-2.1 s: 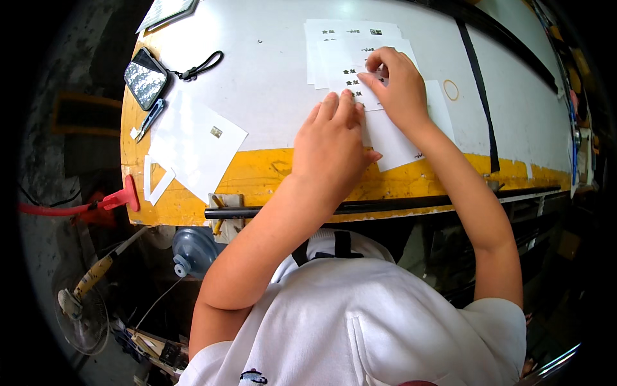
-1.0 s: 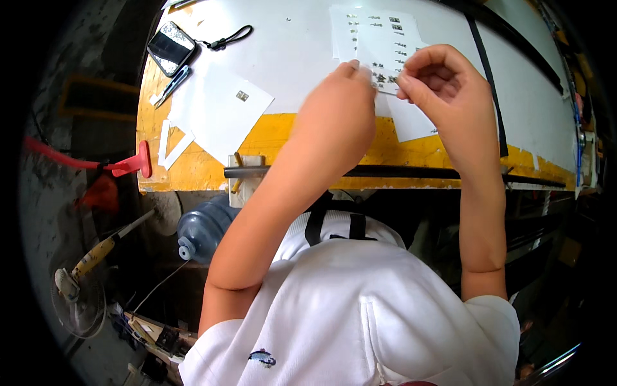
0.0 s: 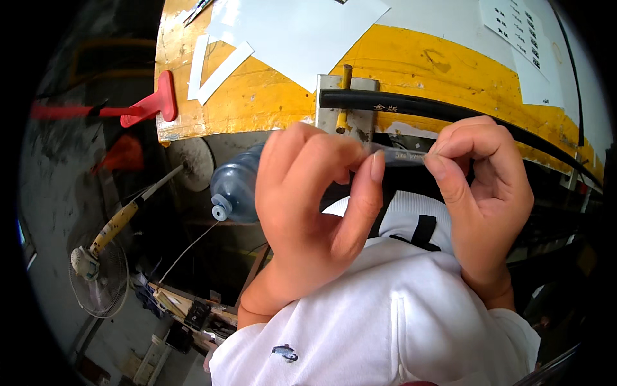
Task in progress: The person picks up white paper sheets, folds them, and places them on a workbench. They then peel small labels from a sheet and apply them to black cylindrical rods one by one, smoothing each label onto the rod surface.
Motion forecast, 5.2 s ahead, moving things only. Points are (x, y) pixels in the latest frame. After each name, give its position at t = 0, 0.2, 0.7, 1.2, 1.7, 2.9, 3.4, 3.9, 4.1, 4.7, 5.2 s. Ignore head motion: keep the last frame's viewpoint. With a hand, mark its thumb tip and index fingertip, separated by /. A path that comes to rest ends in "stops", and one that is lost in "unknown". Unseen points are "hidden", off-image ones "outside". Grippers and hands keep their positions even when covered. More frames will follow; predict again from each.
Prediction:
long black rod: (453, 113) (453, 113) (455, 119) (435, 118) (457, 120) stops
clear label with gold characters: (404, 155) (395, 126) (425, 115) (393, 117) (386, 105) (381, 105) (382, 106) (385, 107) (382, 109) (394, 111) (382, 108)
left hand: (371, 160)/(360, 165) (356, 133)/(339, 140) (331, 103)/(314, 96) (360, 120)/(320, 95) (344, 111)/(330, 118) (344, 115)/(328, 121) (345, 115)/(329, 122) (348, 114)/(329, 119) (346, 113)/(328, 121) (346, 113)/(328, 120) (347, 110)/(332, 117)
right hand: (433, 164)/(444, 152) (426, 139)/(438, 126) (453, 138)/(464, 126) (429, 136)/(435, 123) (415, 119)/(423, 88) (408, 120)/(419, 72) (404, 123)/(419, 76) (415, 122)/(418, 87) (423, 131)/(405, 103) (410, 157)/(383, 100) (445, 159)/(421, 106)

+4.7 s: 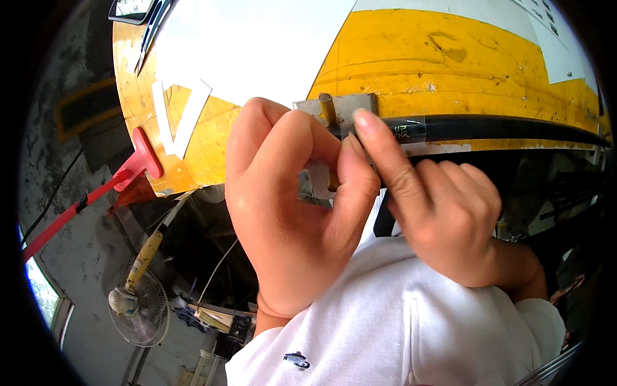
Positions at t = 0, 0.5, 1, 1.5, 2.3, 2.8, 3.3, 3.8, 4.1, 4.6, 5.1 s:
long black rod: (477, 127) (477, 127) (569, 237) hidden (599, 205) (577, 165) hidden hidden hidden hidden hidden
clear label with gold characters: (401, 130) (385, 132) (508, 281) (581, 234) hidden hidden hidden hidden hidden hidden hidden
left hand: (340, 148)/(318, 170) (341, 142)/(322, 163) (453, 349)/(448, 293) (539, 270)/(542, 245) (547, 253)/(565, 244) (546, 218)/(554, 213) (598, 268)/(602, 224) unknown
right hand: (427, 172)/(385, 118) (468, 166)/(435, 114) (579, 203)/(606, 202) (584, 257)/(575, 234) (601, 207)/(602, 203) (570, 163)/(578, 175) (587, 155)/(588, 162) unknown

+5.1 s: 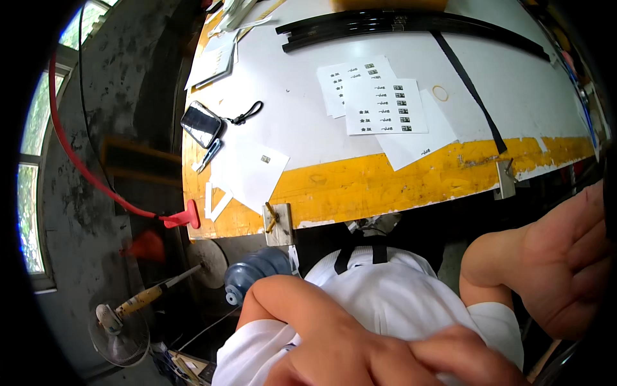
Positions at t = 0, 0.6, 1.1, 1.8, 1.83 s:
left hand: outside outside (262, 311)/(312, 344) (205, 305)/(235, 313) (203, 306)/(234, 313)

